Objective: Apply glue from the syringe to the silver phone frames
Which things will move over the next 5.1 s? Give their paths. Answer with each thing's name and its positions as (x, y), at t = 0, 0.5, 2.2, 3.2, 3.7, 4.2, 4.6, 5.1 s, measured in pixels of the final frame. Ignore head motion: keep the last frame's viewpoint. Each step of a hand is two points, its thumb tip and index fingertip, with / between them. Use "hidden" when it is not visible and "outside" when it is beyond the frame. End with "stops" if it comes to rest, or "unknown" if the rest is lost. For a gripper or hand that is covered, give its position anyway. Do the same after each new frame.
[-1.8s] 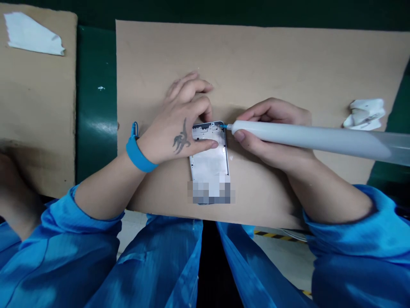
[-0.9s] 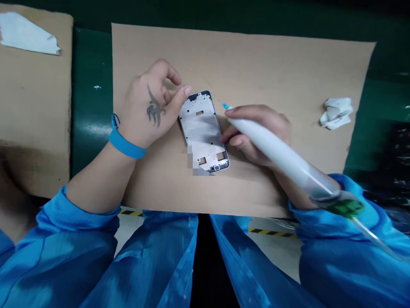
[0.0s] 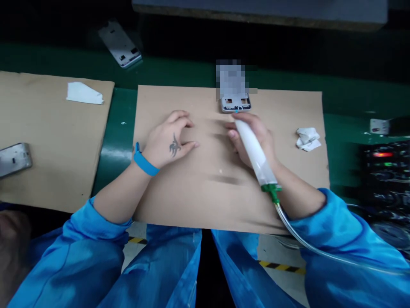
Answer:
white glue syringe with blue tip: (254, 154) hidden (289, 139) (222, 142) (231, 130) (237, 139) (278, 153) (301, 147)
silver phone frame: (233, 87) (309, 90) stops
silver phone frame: (120, 44) (120, 44) (221, 105) hidden hidden (198, 170) (199, 196) (208, 181)
left hand: (200, 143)/(191, 128) (198, 160)/(195, 129) (177, 127)/(177, 119) unknown

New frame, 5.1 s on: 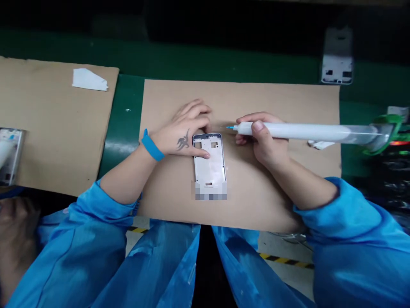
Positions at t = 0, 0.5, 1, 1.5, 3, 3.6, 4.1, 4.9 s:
white glue syringe with blue tip: (311, 132) (282, 146) (277, 146) (276, 147) (278, 146) (274, 144) (275, 143) (271, 141)
silver phone frame: (209, 166) (209, 159) (203, 160) (204, 158) (204, 159) (206, 158) stops
left hand: (210, 164)/(207, 135) (214, 161)/(211, 133) (217, 160)/(211, 135) (218, 160)/(210, 136) (217, 158)/(211, 134) (217, 155)/(213, 134) (216, 155)/(215, 134) (214, 160)/(213, 134)
right hand: (247, 123)/(237, 123) (218, 144)/(222, 134) (216, 141)/(221, 134) (215, 141)/(219, 135) (215, 144)/(221, 138) (218, 142)/(223, 136) (221, 141)/(226, 137) (219, 139)/(229, 137)

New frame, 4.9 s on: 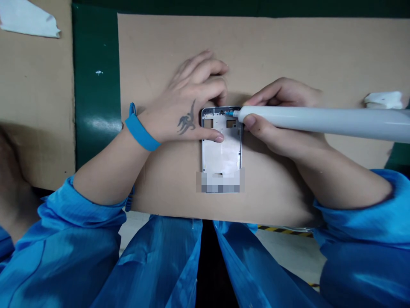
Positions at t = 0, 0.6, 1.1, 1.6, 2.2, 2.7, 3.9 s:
white glue syringe with blue tip: (327, 121) (322, 118) (314, 121) (319, 116) (348, 136) (288, 142) (279, 144)
silver phone frame: (222, 149) (221, 150) (221, 150) (222, 149) (231, 141) hidden hidden
left hand: (223, 147)/(221, 111) (222, 144)/(227, 112) (216, 140)/(231, 110) (210, 140)/(239, 106) (229, 101)/(221, 73) (189, 80)/(163, 30) (66, 56)/(66, 67)
right hand: (236, 118)/(246, 115) (237, 113)/(244, 109) (235, 116)/(241, 109) (238, 113)/(247, 107) (278, 118)/(271, 87) (240, 118)/(247, 82) (231, 124)/(230, 102)

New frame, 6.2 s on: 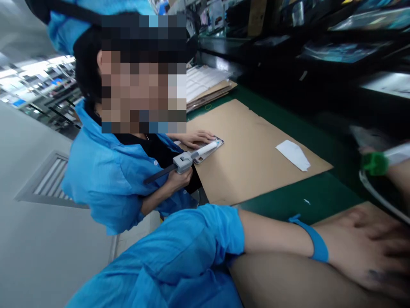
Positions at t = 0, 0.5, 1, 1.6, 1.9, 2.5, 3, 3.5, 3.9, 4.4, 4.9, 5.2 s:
left hand: (406, 296)/outside outside outside outside outside outside outside outside outside outside outside outside

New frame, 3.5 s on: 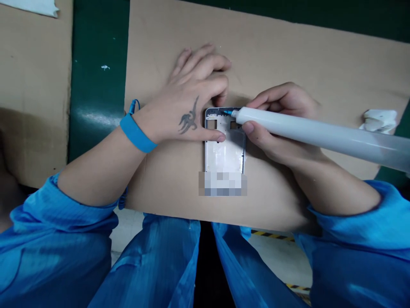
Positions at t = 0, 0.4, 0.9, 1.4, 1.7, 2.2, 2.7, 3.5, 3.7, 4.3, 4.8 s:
white glue syringe with blue tip: (324, 134) (319, 135) (325, 137) (330, 138) (333, 137) (333, 137) (332, 137) (332, 135) (335, 134) stops
right hand: (239, 128)/(247, 112) (238, 129)/(247, 114) (237, 130)/(248, 116) (238, 130)/(248, 118) (237, 129)/(250, 118) (241, 128)/(253, 118) (238, 131)/(258, 118) (234, 139)/(258, 118) (234, 135)/(257, 118) (235, 127)/(255, 115) (234, 129)/(253, 114)

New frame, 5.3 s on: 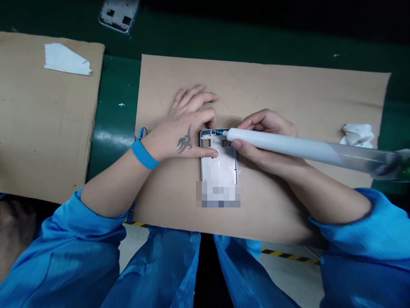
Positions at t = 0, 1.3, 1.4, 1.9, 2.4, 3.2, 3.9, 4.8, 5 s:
white glue syringe with blue tip: (307, 149) (245, 164) (244, 161) (237, 122) (156, 53) (244, 79) (240, 168) (328, 138) (322, 135)
silver phone frame: (218, 168) (238, 39) stops
silver phone frame: (119, 13) (119, 13) (119, 13) (119, 13) outside (180, 25) (194, 178) (219, 177) (217, 176)
left hand: (220, 156)/(211, 133) (185, 105)/(186, 86) (184, 104)/(185, 86) (191, 119)/(188, 101) (202, 135)/(200, 102) (203, 133)/(202, 97) (198, 135)/(208, 119) (217, 154)/(216, 129) (216, 155)/(218, 131)
right hand: (223, 145)/(238, 133) (222, 143)/(219, 122) (215, 146)/(213, 127) (204, 101)/(207, 78) (145, 53)/(152, 11) (217, 73)/(253, 10) (214, 154)/(213, 135) (246, 133)/(248, 119) (240, 138)/(245, 129)

